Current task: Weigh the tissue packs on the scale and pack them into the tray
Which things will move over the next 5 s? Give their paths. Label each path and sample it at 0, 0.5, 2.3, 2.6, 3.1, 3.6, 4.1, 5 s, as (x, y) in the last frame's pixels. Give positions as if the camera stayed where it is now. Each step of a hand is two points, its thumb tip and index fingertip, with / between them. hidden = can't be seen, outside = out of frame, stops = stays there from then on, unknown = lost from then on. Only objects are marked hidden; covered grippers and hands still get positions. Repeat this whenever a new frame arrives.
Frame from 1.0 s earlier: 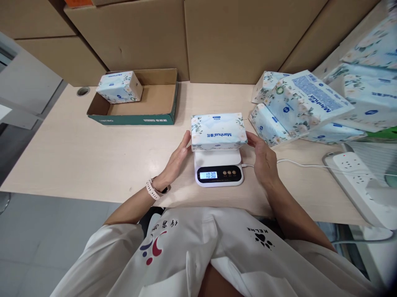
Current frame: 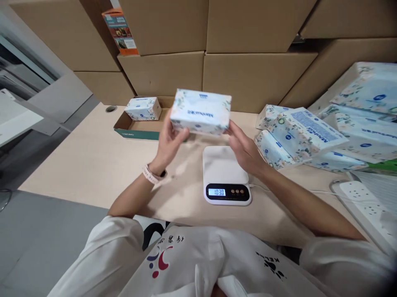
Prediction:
floral Manhua tissue pack: (201, 111) (168, 112) (174, 105) stops
floral tissue pack, barcode side up: (304, 136) (304, 136) (263, 139) (226, 146) (223, 145) (229, 151) stops
left hand: (189, 129)/(180, 103) (169, 110)/(157, 98) unknown
right hand: (226, 138)/(219, 118) (175, 125)/(178, 124) (285, 165)/(291, 137) (245, 160)/(243, 138) (280, 152)/(260, 142) (284, 156)/(249, 157) (295, 154)/(261, 150) (296, 154)/(263, 151)

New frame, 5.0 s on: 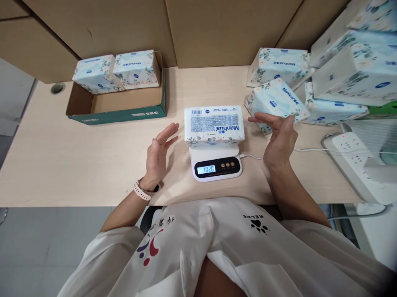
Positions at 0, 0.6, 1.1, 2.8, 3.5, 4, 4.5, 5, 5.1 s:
floral tissue pack, barcode side up: (214, 125) (214, 125) (214, 125) (96, 91) (85, 98) (93, 96) stops
floral Manhua tissue pack: (277, 101) (277, 101) (277, 101) (277, 101) (277, 101) (276, 107) (226, 123) (213, 131) (213, 131)
left hand: (150, 137)/(174, 125) (150, 137)/(176, 126) (152, 137)/(176, 126) (61, 74)/(56, 81) (126, 82)/(110, 65) (285, 69)/(277, 86) unknown
right hand: (294, 114)/(253, 116) (295, 114)/(253, 117) (306, 115)/(252, 132) (107, 108)/(120, 100) (301, 96)/(299, 81) (313, 106)/(296, 105) (267, 107)/(246, 106) (279, 104)/(256, 99) (289, 104)/(262, 99)

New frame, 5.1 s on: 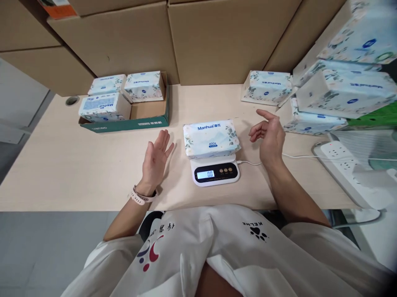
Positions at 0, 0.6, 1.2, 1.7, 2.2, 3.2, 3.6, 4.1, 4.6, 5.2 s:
floral Manhua tissue pack: (211, 139) (211, 139) (211, 139) (211, 139) (211, 139) (192, 131) (134, 95) (143, 104) stops
floral Manhua tissue pack: (267, 87) (267, 87) (267, 87) (267, 87) (267, 87) (267, 87) (267, 87) (267, 88) (230, 101) (222, 102)
left hand: (149, 139)/(170, 128) (152, 138)/(171, 141) (156, 137)/(172, 147) (155, 136)/(172, 147) (157, 136)/(174, 147) (175, 149)/(172, 124) (115, 86)/(109, 85) (140, 104)/(128, 91) (200, 92)/(201, 95) (191, 97)/(210, 96)
right hand: (276, 115)/(254, 111) (279, 116)/(251, 122) (285, 116)/(248, 130) (283, 116)/(247, 134) (279, 117)/(246, 137) (228, 123)/(213, 128) (140, 81)/(147, 95) (237, 55)/(237, 67) (230, 73)/(225, 75) (275, 85)/(240, 80)

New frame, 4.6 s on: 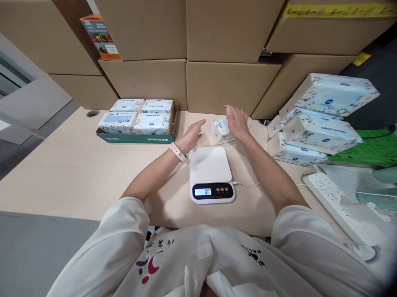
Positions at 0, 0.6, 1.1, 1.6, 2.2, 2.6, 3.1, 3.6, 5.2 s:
floral Manhua tissue pack: (230, 129) (223, 129) (211, 155) stops
left hand: (205, 119)/(205, 121) (198, 123)/(213, 124) (179, 150)/(187, 145) (163, 152)/(171, 143) (165, 152)/(176, 145) (166, 152)/(177, 146) (168, 152)/(179, 149) (170, 153)/(174, 166) (169, 157)/(190, 150)
right hand: (230, 108)/(226, 108) (262, 122)/(237, 115) (253, 148)/(236, 143) (272, 147)/(248, 146) (274, 147)/(249, 148) (274, 147)/(249, 148) (277, 148)/(249, 149) (274, 147)/(249, 149) (261, 152)/(235, 154)

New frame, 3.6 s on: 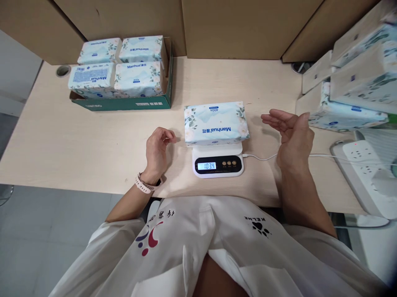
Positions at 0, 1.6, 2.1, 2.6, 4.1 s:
floral Manhua tissue pack: (216, 123) (216, 123) (215, 122) (129, 8) (132, 26)
floral Manhua tissue pack: (372, 20) (372, 20) (372, 20) (372, 20) outside
left hand: (162, 124)/(169, 140) (156, 131)/(187, 118) unknown
right hand: (315, 109)/(269, 113) (291, 118)/(249, 120) (256, 135)/(235, 122) outside unknown

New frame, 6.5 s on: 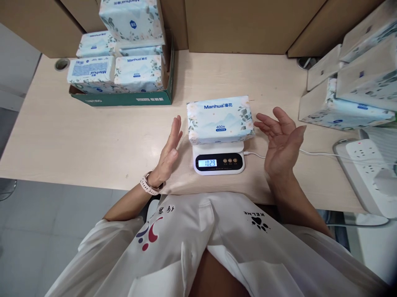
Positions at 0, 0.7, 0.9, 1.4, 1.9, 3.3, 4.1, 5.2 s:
floral Manhua tissue pack: (220, 120) (220, 120) (220, 120) (219, 122) (141, 40) (131, 42) stops
floral Manhua tissue pack: (370, 78) (370, 78) (370, 78) (370, 78) (370, 78) (277, 86) (219, 118) (219, 118)
right hand: (311, 126)/(269, 109) (315, 127)/(262, 128) (318, 127)/(260, 131) (263, 131)/(243, 120) (169, 61)/(177, 24) (310, 127)/(313, 85) (302, 120)/(271, 100) (264, 127)/(267, 108)

